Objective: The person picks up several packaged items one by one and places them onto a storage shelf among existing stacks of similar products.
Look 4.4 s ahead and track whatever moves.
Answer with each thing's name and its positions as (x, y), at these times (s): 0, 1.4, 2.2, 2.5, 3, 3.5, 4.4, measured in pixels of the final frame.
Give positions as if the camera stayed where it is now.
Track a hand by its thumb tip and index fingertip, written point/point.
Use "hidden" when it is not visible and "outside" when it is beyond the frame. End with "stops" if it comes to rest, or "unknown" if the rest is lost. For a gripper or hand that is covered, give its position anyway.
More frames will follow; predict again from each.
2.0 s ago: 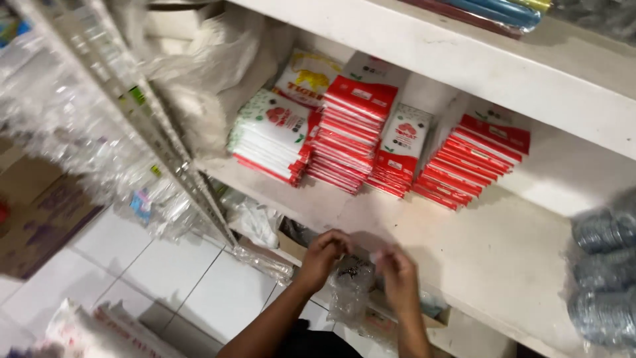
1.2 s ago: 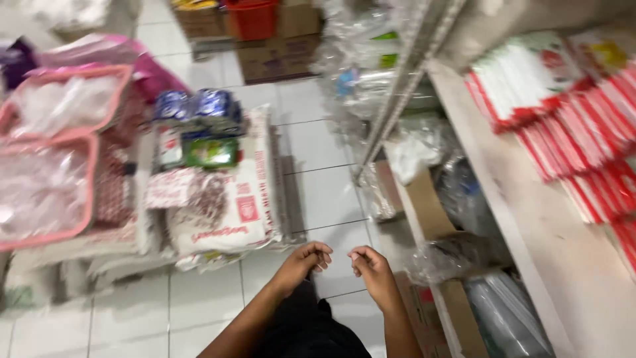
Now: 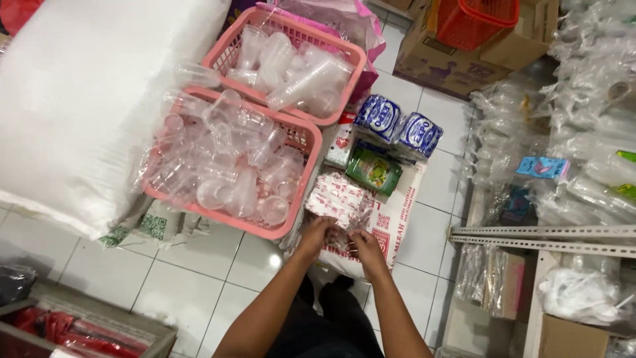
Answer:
red and white Tomat plastic bag pack: (341, 144) (346, 127) (375, 207) (372, 246) (301, 298) (342, 322) outside
left hand: (329, 222)/(335, 220) (341, 178)/(344, 174) (352, 195)/(360, 203) (362, 251)/(364, 231) (289, 289)/(302, 267) (333, 284)/(357, 290) outside
right hand: (352, 233)/(347, 235) (345, 134)/(344, 142) (390, 214)/(377, 213) (377, 266)/(366, 255) (306, 325)/(300, 313) (352, 356)/(343, 321) outside

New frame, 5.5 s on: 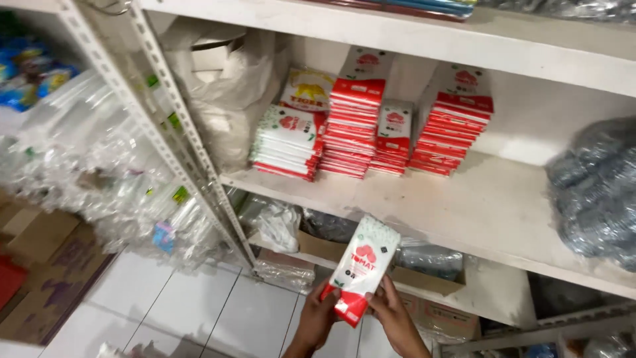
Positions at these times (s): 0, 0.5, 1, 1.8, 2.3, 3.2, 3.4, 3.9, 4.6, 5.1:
red and white Tomat plastic bag pack: (362, 268) (391, 226) (386, 154) (371, 141) stops
left hand: (337, 292)/(343, 279) (374, 252)/(373, 231) (379, 184)/(374, 174) (373, 195)/(375, 185) (300, 312)/(299, 303) outside outside outside outside outside
right hand: (373, 294)/(378, 270) (398, 242)/(401, 224) (398, 188)/(406, 165) (382, 183)/(384, 189) (314, 333)/(331, 327) outside outside outside outside outside

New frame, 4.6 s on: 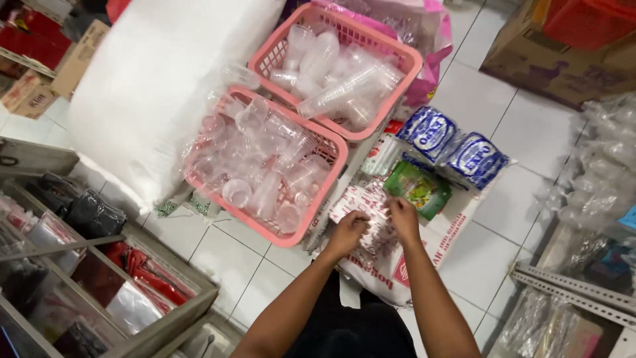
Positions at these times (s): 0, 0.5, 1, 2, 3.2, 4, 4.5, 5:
red and white Tomat plastic bag pack: (383, 151) (376, 141) (374, 169) (432, 353) outside outside outside outside
left hand: (365, 225)/(368, 220) (350, 190)/(353, 188) (359, 214)/(363, 215) (437, 302)/(457, 329) outside outside outside outside
right hand: (390, 201)/(384, 205) (361, 156)/(361, 166) (389, 178)/(385, 186) outside/(426, 331) outside outside outside outside

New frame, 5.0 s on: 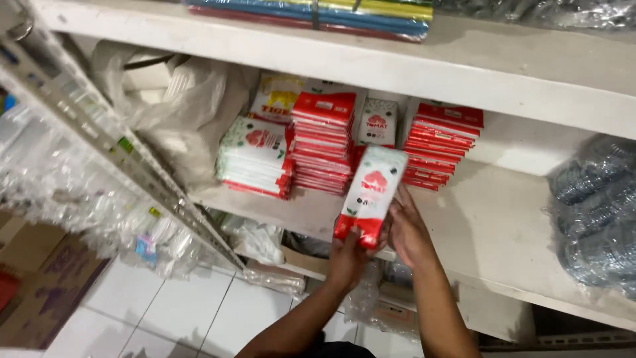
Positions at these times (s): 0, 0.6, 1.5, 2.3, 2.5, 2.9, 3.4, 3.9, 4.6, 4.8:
red and white Tomat plastic bag pack: (371, 196) (375, 145) (354, 127) stops
left hand: (357, 227)/(366, 220) (378, 173)/(380, 169) (321, 311)/(327, 304) outside outside outside outside outside outside outside
right hand: (392, 203)/(395, 180) (388, 173)/(394, 163) (344, 316)/(357, 322) outside outside outside outside outside outside outside

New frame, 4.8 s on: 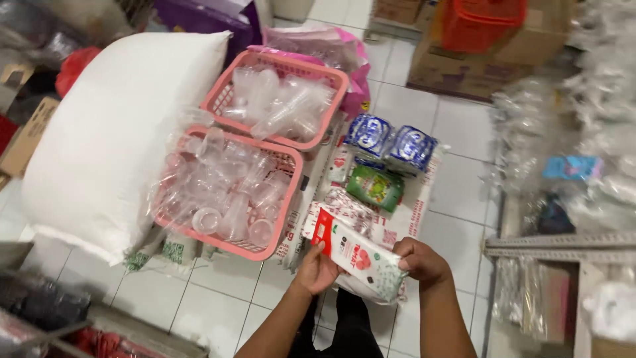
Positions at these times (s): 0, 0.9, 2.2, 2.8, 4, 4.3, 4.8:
red and white Tomat plastic bag pack: (358, 256) outside outside outside hidden hidden hidden
left hand: (321, 241)/(340, 231) outside outside outside outside outside (322, 330)/(323, 318)
right hand: (405, 262)/(411, 268) outside outside outside outside outside (350, 322)/(346, 318)

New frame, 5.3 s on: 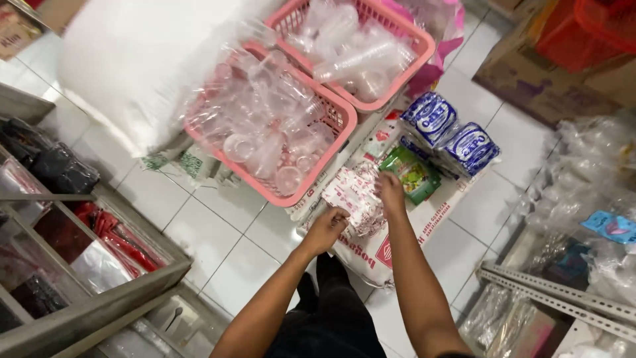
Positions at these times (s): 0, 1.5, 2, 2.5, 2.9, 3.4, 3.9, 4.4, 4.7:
red and white Tomat plastic bag pack: (382, 136) (361, 186) (365, 269) outside outside outside outside outside outside
left hand: (345, 225)/(347, 218) (340, 184)/(362, 198) (358, 219)/(390, 228) (450, 337)/(485, 356) outside outside outside outside outside
right hand: (381, 178)/(378, 175) (381, 201)/(377, 210) (392, 332)/(386, 341) outside outside outside outside outside outside

